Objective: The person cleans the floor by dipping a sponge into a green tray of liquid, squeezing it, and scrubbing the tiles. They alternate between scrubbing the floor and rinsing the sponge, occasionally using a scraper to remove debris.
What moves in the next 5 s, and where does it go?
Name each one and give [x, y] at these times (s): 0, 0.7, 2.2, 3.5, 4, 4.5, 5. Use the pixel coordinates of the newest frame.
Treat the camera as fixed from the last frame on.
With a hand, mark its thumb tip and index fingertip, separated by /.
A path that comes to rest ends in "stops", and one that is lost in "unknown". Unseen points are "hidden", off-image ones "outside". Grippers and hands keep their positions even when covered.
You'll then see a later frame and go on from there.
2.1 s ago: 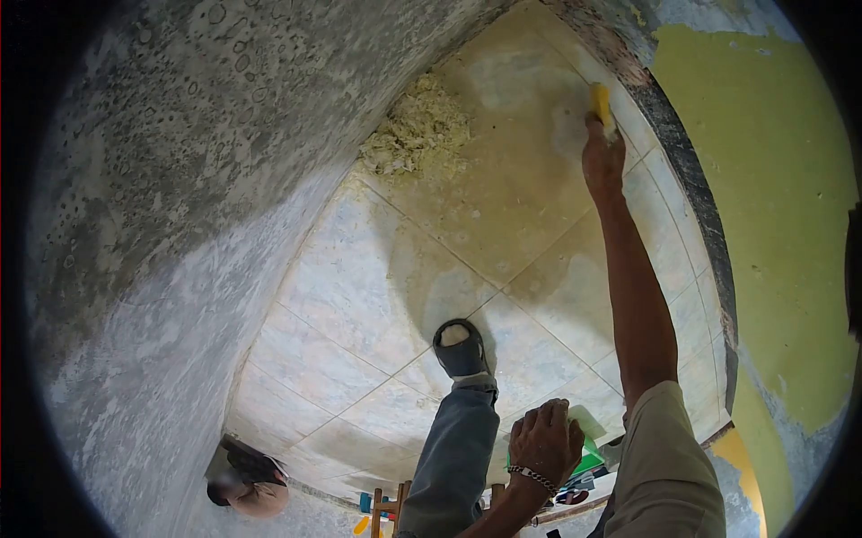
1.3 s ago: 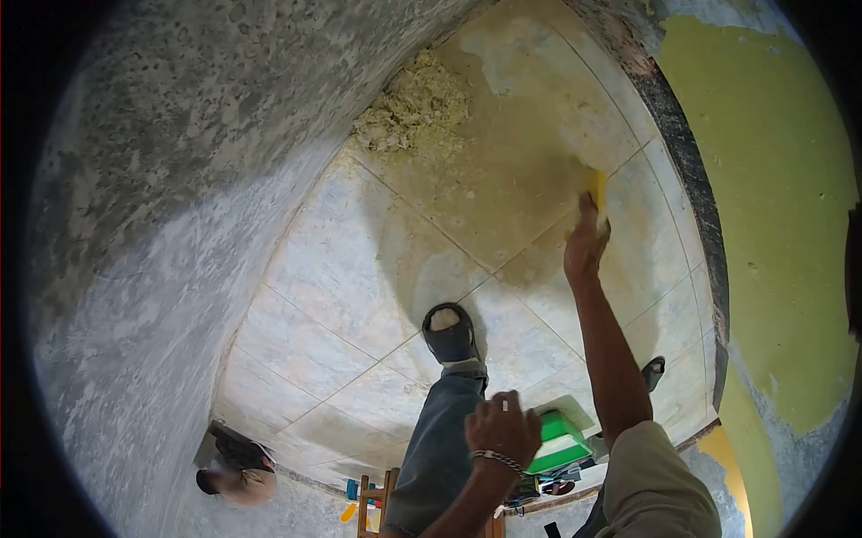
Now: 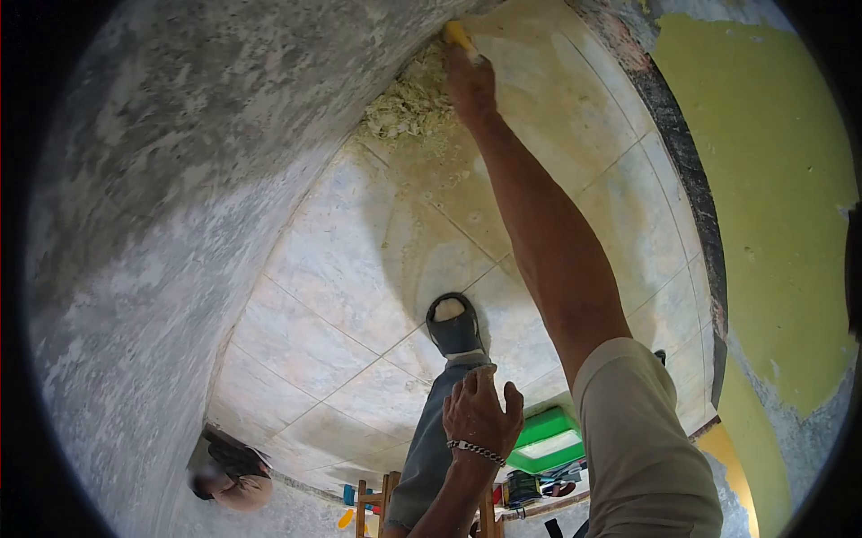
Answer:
yellow sponge: [459, 38] [445, 130] [491, 159] [588, 179] [672, 341] [623, 448] [567, 476]
left hand: [509, 387]/[491, 369] [488, 388]/[476, 376] [473, 140]/[486, 156] [510, 139]/[506, 128] [386, 64]/[387, 59] [412, 129]/[407, 111] [471, 272]/[452, 265]
right hand: [462, 49]/[467, 41] [428, 130]/[446, 123] [490, 177]/[480, 182] [609, 177]/[594, 167] [686, 350]/[681, 325] [618, 465]/[629, 446] [566, 485]/[573, 470]

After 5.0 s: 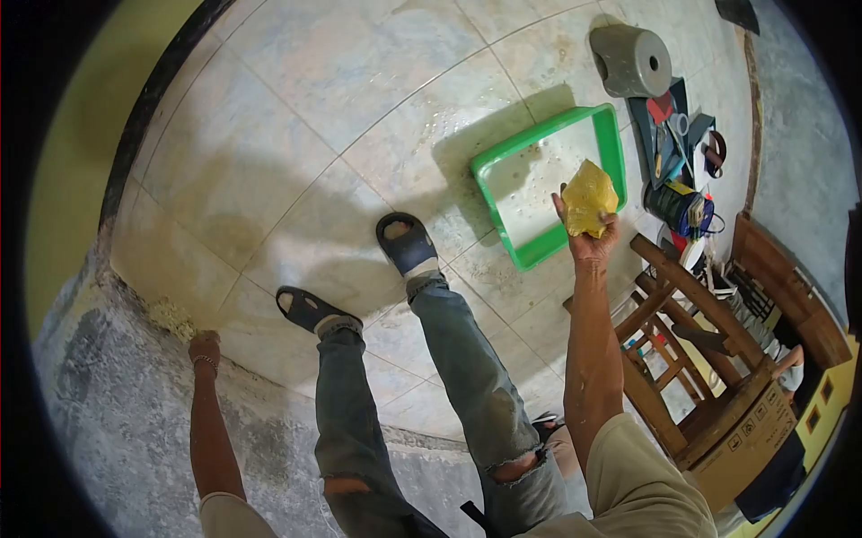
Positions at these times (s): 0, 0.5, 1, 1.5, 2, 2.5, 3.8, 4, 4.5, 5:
yellow sponge: [589, 199] [551, 179] [573, 196] [555, 195] [554, 205] [554, 222] [560, 191] [560, 181] [348, 223] [335, 149]
left hand: [212, 334]/[214, 340] [257, 263]/[258, 253] [558, 179]/[554, 190] [554, 173]/[559, 187] [533, 190]/[527, 182] [537, 185]/[542, 197] [578, 206]/[566, 205] [571, 180]/[568, 186] [340, 212]/[337, 198] [244, 318]/[251, 315]
right hand: [601, 214]/[592, 179] [542, 185]/[544, 175] [579, 189]/[576, 181] [568, 191]/[564, 190] [555, 196]/[553, 196] [567, 203]/[566, 209] [565, 186]/[561, 191] [570, 182]/[557, 179] [344, 235]/[342, 209] [344, 158]/[342, 155]

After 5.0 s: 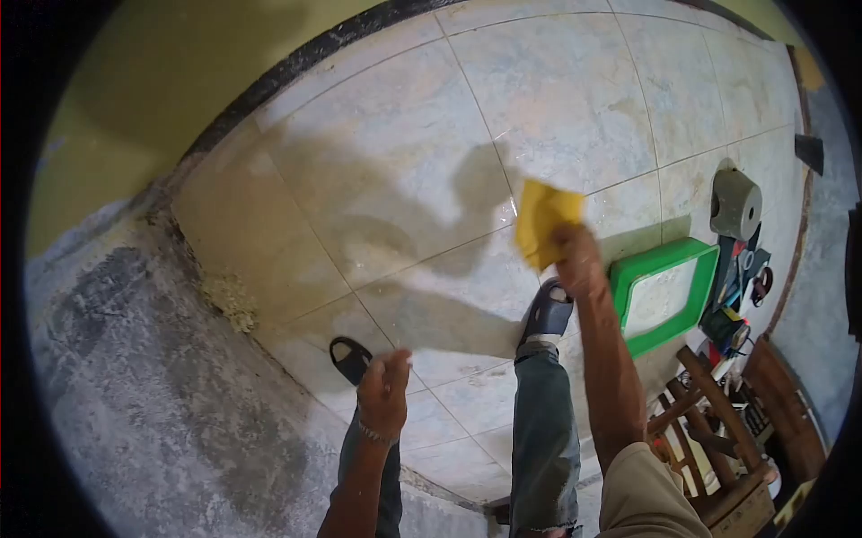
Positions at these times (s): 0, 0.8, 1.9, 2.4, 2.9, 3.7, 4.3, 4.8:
yellow sponge: [545, 222] [343, 85] [338, 209] [295, 189] [296, 230] [257, 216] [212, 182] [276, 239]
left hand: [402, 362]/[403, 359] [364, 407]/[359, 396] [353, 416]/[348, 408] [351, 421]/[347, 412] [346, 425]/[343, 416] [352, 432]/[348, 422] [328, 428]/[323, 417] [358, 436]/[354, 425]
right hand: [555, 236]/[549, 230] [318, 100]/[321, 70] [320, 231]/[315, 200] [302, 221]/[274, 209] [289, 257]/[272, 232] [260, 195]/[250, 156] [220, 199]/[209, 183] [278, 263]/[262, 249]

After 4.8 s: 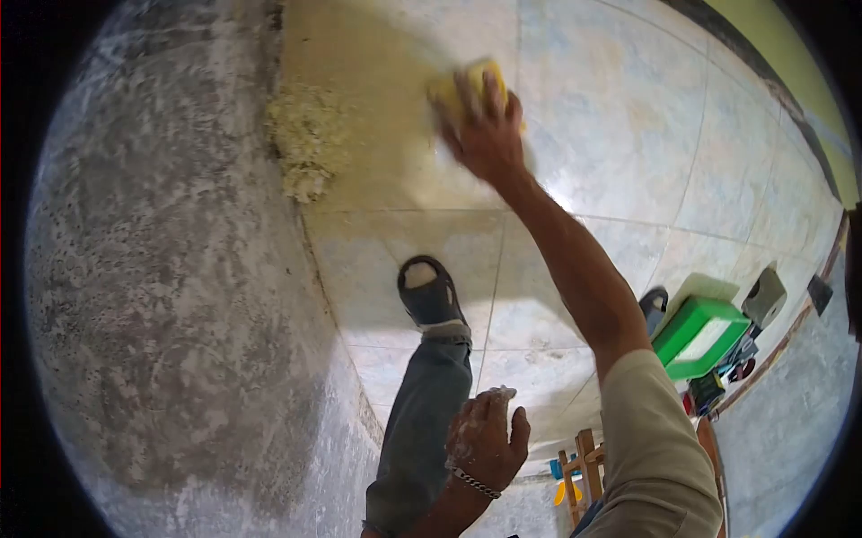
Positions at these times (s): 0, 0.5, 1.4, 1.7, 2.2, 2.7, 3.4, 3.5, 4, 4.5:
yellow sponge: [471, 94] [717, 294] [712, 354] [701, 342] [712, 354] [669, 155] outside outside outside [434, 17]
left hand: [521, 411]/[511, 394] [591, 418]/[589, 405] [609, 392]/[606, 384] [607, 390]/[603, 380] [608, 391]/[603, 380] [563, 400]/[557, 384] [453, 382]/[444, 362] [454, 382]/[443, 363] [491, 386]/[479, 365] [499, 382]/[488, 364]
right hand: [446, 125]/[438, 93] [723, 295]/[712, 265] [706, 344]/[707, 357] [702, 332]/[696, 347] [705, 349]/[707, 347] [679, 162]/[665, 144] outside outside [414, 31]/outside [390, 38]/outside

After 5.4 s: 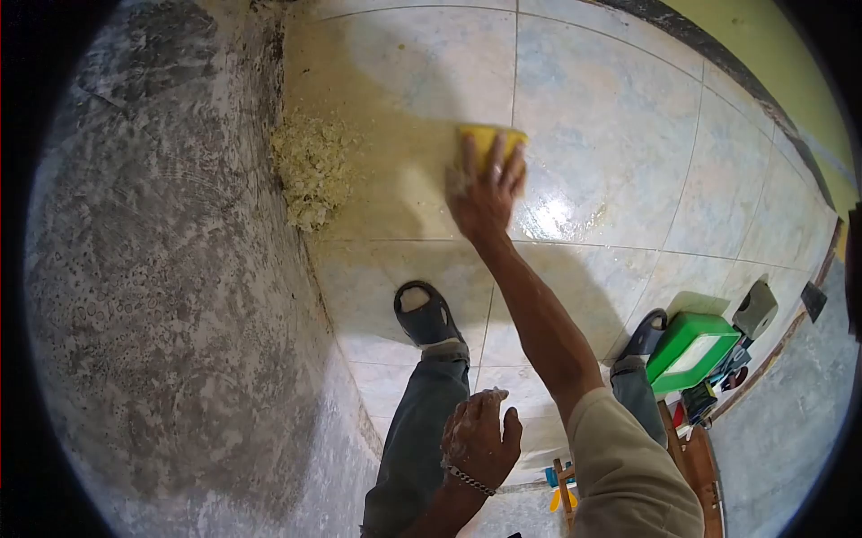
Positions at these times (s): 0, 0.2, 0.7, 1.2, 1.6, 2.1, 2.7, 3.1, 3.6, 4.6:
yellow sponge: [490, 152] [479, 124] [440, 145] [467, 217] [531, 122] [683, 335] [703, 368] [700, 360] [717, 323] [732, 277]
left hand: [513, 412]/[503, 397] [521, 410]/[512, 395] [513, 411]/[503, 396] [530, 416]/[521, 402] [539, 417]/[530, 403] [592, 424]/[588, 412] [608, 411]/[603, 401] [608, 410]/[604, 400] [595, 415]/[591, 406] [602, 395]/[601, 387]
right hand: [452, 172]/[471, 138] [467, 151]/[470, 118] [427, 180]/[406, 145] [449, 250]/[434, 223] [499, 140]/[506, 105] [680, 332]/[679, 317] [702, 365]/[700, 364] [697, 360]/[697, 364] [724, 319]/[715, 313] [721, 269]/[732, 265]

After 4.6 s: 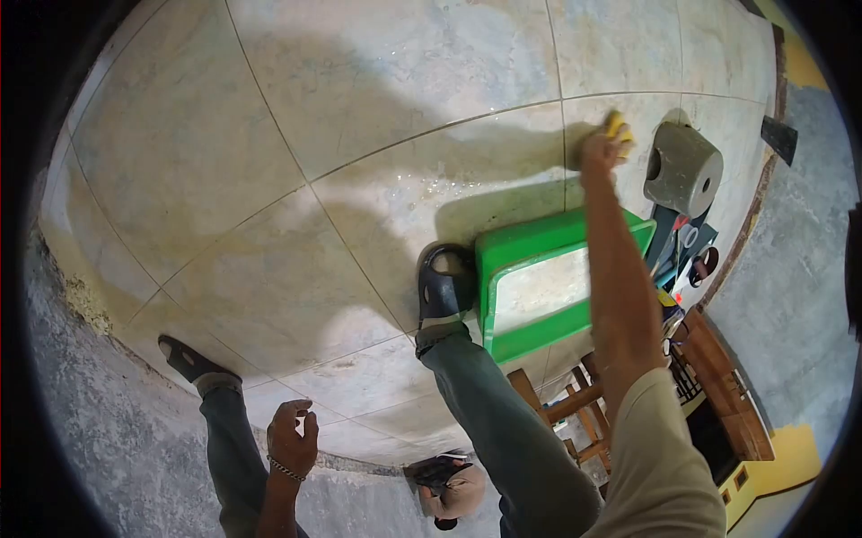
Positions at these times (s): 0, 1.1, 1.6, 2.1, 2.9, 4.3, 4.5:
yellow sponge: [617, 133] [572, 174] [253, 237] [632, 127] [310, 216] [193, 103] [433, 91]
left hand: [311, 416]/[306, 406] [284, 431]/[282, 421] [273, 433]/[271, 422] [270, 413]/[271, 406] [291, 399]/[290, 395] [320, 379]/[319, 376] [307, 388]/[305, 384]
right hand: [592, 129]/[609, 116] [542, 172]/[574, 170] [253, 259]/[260, 233] [628, 126]/[622, 128] [325, 237]/[300, 215] [196, 144]/[177, 112] [426, 128]/[431, 81]

